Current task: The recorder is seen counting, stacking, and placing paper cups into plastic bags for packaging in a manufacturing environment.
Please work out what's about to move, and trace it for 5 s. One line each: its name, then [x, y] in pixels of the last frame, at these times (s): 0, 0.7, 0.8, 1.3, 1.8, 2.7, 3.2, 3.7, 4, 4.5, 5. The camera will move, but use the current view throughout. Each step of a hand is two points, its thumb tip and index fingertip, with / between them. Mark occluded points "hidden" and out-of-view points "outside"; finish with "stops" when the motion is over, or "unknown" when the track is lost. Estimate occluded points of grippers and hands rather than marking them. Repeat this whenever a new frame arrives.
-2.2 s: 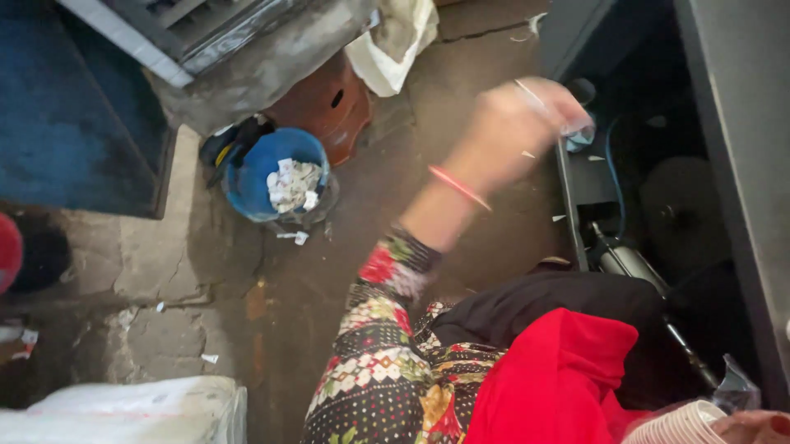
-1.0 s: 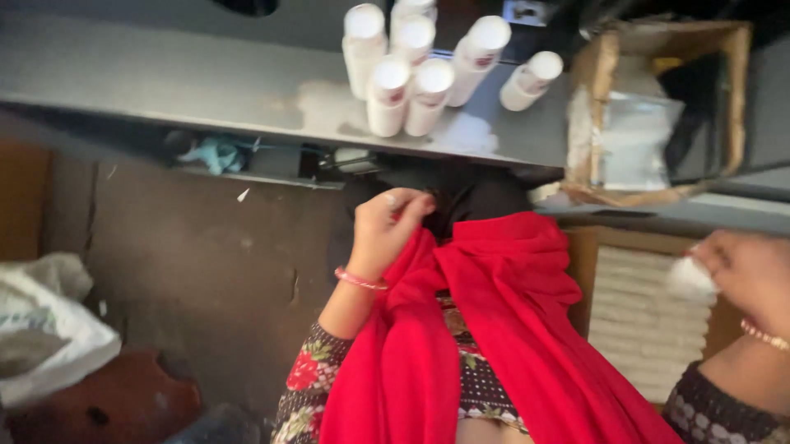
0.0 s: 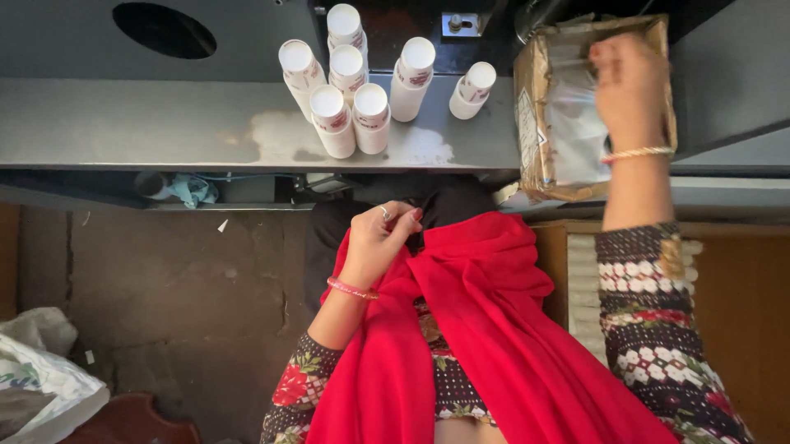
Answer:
stack of white paper cups: [412, 79] [412, 79] [412, 79] [412, 79] [412, 79] [412, 79] [396, 93] [377, 143] stops
clear plastic bag: [576, 105] [584, 65] [578, 73] [542, 158] [537, 157] [427, 261] [417, 258] [414, 246] [408, 241] [436, 257] [418, 274]
left hand: [413, 215]/[415, 215] [422, 216]/[426, 216] [424, 210]/[427, 210] [500, 148]/[506, 162] [490, 186]/[488, 168] [405, 210]/[412, 207] [410, 222]/[407, 224] [400, 220]/[398, 218] [379, 199]/[392, 205] [407, 221]/[411, 223] [388, 219]/[393, 235]
right hand: [601, 56]/[596, 56] [626, 35]/[628, 38] [613, 63]/[613, 60] [546, 140]/[546, 136] [552, 136]/[555, 135] [457, 232]/[453, 233] [403, 103]/[404, 81] [430, 200]/[431, 176] [436, 228]/[446, 233] [457, 217]/[445, 227] [420, 222]/[420, 225]

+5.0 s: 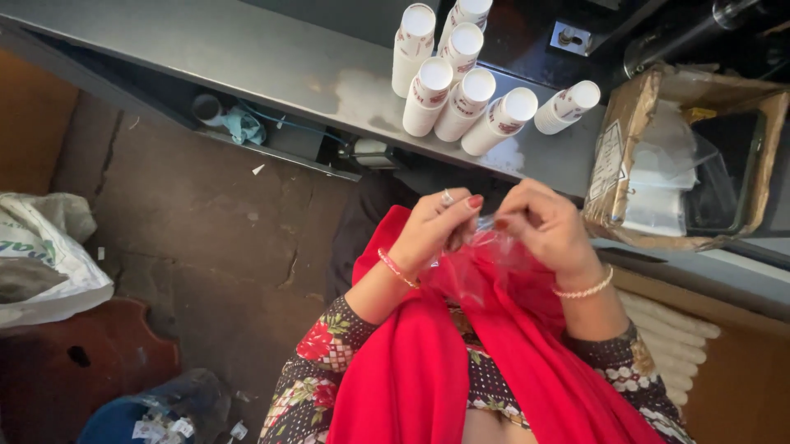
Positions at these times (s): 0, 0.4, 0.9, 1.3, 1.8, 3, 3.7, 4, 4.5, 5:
stack of white paper cups: [499, 122] [499, 122] [511, 135] [494, 239] [494, 276] hidden hidden hidden hidden hidden
stack of white paper cups: [460, 49] [460, 49] [460, 49] [460, 49] [460, 49] [504, 80] [505, 125] stops
clear plastic bag: [488, 261] [495, 244] [505, 210] [491, 251] [491, 283] hidden hidden hidden hidden hidden
clear plastic bag: hidden hidden hidden hidden hidden [681, 138] [463, 225] [502, 211] [509, 263] [515, 243]
left hand: [474, 200]/[472, 217] [500, 222]/[481, 224] [480, 142]/[484, 144] [484, 165]/[484, 161] [529, 246]/[531, 224] [424, 138]/[424, 138] [461, 153]/[467, 160] [462, 166]/[471, 172] [495, 202]/[502, 188] [510, 226]/[494, 231]
right hand: [508, 211]/[505, 215] [491, 185]/[499, 188] [520, 114]/[523, 115] [510, 167]/[508, 163] [527, 249]/[539, 234] [513, 88]/[517, 65] [468, 226]/[474, 200] [526, 203]/[518, 209] [511, 214]/[502, 211] [502, 203]/[507, 204]

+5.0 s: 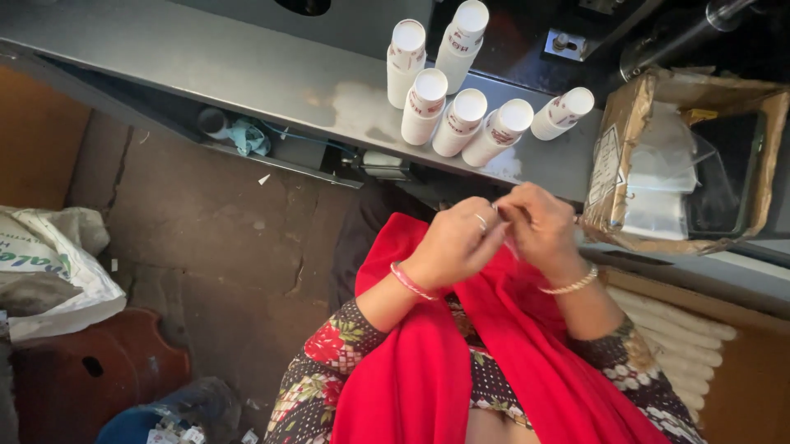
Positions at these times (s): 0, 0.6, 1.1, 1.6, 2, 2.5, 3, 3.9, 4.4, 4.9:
stack of white paper cups: [497, 132] [510, 138] [486, 250] [496, 268] [660, 310] hidden hidden hidden hidden hidden
stack of white paper cups: [460, 46] [460, 46] [460, 46] [460, 46] [460, 46] [462, 45] [500, 133] [501, 127] stops
clear plastic bag: [509, 244] [579, 120] [485, 258] [489, 275] [660, 310] hidden hidden hidden hidden hidden
clear plastic bag: hidden hidden hidden hidden hidden hidden hidden [669, 150] [536, 247] [477, 247]
left hand: [503, 228]/[487, 233] [479, 149]/[482, 149] [483, 163]/[487, 155] [540, 246]/[532, 229] [476, 159]/[474, 155] [460, 120]/[457, 113] [465, 125]/[461, 118] [470, 193]/[472, 186] [512, 225]/[515, 194] [397, 185]/[407, 183]
right hand: [496, 205]/[500, 206] [517, 123]/[522, 115] [494, 184]/[495, 180] [534, 269]/[541, 250] [640, 226]/[644, 214] [449, 87]/[469, 39] [480, 164]/[504, 137] [712, 128]/[709, 125] [538, 230]/[536, 226] [525, 241]/[535, 240]

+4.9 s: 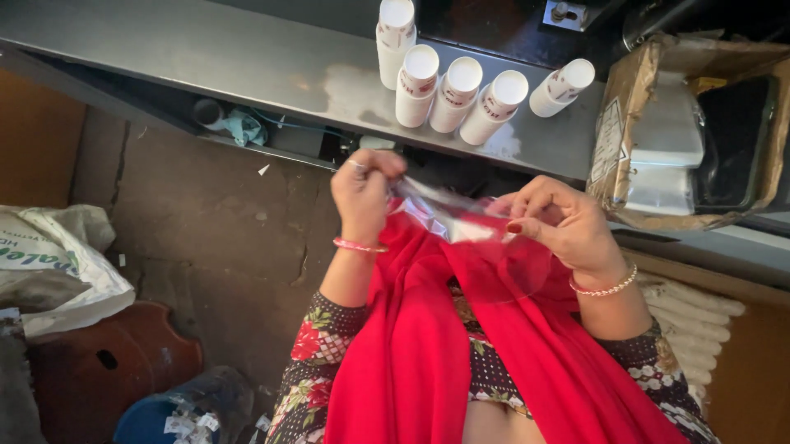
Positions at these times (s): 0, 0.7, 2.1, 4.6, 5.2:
stack of white paper cups: [494, 107] [494, 107] [484, 182] hidden hidden
tall stack of white paper cups: hidden hidden hidden outside [506, 163]
clear plastic bag: [469, 232] [526, 259] [506, 195] hidden hidden
clear plastic bag: hidden hidden [475, 237] [490, 205] [453, 239]
left hand: [387, 172]/[396, 170] [475, 210]/[484, 200] [452, 166]/[454, 167] [534, 135]/[528, 137] [427, 143]/[443, 154]
right hand: [517, 224]/[527, 223] [516, 228]/[492, 201] [480, 156]/[486, 142] [746, 65]/outside [531, 185]/[532, 143]

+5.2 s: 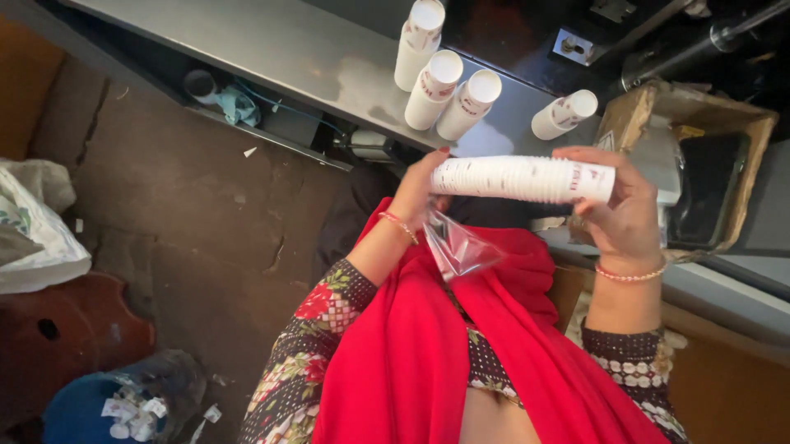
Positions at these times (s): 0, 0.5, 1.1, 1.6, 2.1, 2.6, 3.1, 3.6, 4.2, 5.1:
stack of white paper cups: [418, 43] [418, 43] [418, 43] [418, 43] [418, 43] [418, 43] [438, 34] [369, 80] [468, 116] [464, 103]
stack of white paper cups: [469, 105] [469, 105] [469, 105] [469, 105] [501, 78] [494, 52] stops
tall stack of white paper cups: [523, 180] [513, 126] [521, 120] [506, 121] [553, 140] [476, 119] [510, 126] [536, 127] [530, 91] [524, 72]
clear plastic bag: [457, 247] [457, 229] [474, 228] [461, 227] [420, 203] [383, 181] [371, 145] hidden hidden [455, 203]
left hand: [445, 150]/[457, 162] [457, 151]/[455, 173] [493, 141]/[483, 163] [485, 145]/[467, 164] [492, 128]/[469, 133] [407, 96]/[391, 103] [428, 78]/[413, 38] [377, 110]/[360, 78] [455, 141]/[444, 128] [465, 118]/[462, 137]
right hand: [553, 205]/[556, 165] [485, 153]/[504, 127] [509, 144]/[526, 93] [582, 99]/[627, 54] [525, 161]/[550, 134] [462, 148]/[476, 120] [486, 149]/[499, 131] [505, 151]/[521, 119] [484, 124]/[500, 80] [481, 116]/[497, 73]

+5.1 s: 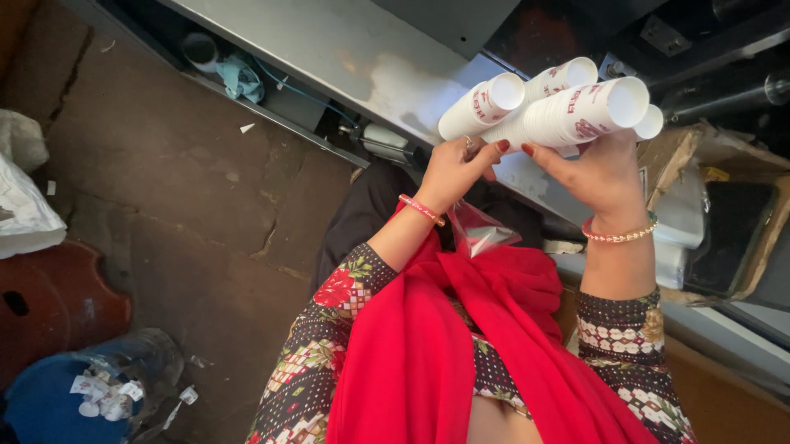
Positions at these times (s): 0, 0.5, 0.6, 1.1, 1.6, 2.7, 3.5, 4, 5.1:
stack of white paper cups: [506, 132] [513, 126] [512, 125] [502, 132] [516, 127] [508, 212] [534, 272] [526, 278] [559, 237]
tall stack of white paper cups: [584, 113] [652, 99] [637, 111] [592, 157] [637, 203] [642, 170] stops
clear plastic bag: [479, 231] [478, 227] [474, 230] [475, 230] [474, 233] [448, 242] hidden hidden hidden
left hand: [503, 146]/[493, 163] [501, 140]/[488, 166] [499, 140]/[486, 166] [509, 155]/[488, 172] [511, 156]/[488, 178] [477, 181]/[479, 175] [514, 300]/[503, 273] [511, 302]/[494, 273] [516, 265]/[497, 226]
right hand: [526, 150]/[550, 108] [561, 129]/[601, 85] [558, 135]/[602, 89] [539, 153]/[573, 116] [582, 198]/[620, 167] [477, 247]/[487, 217] [541, 277]/[540, 250] [533, 288]/[530, 255] [552, 257]/[569, 221]

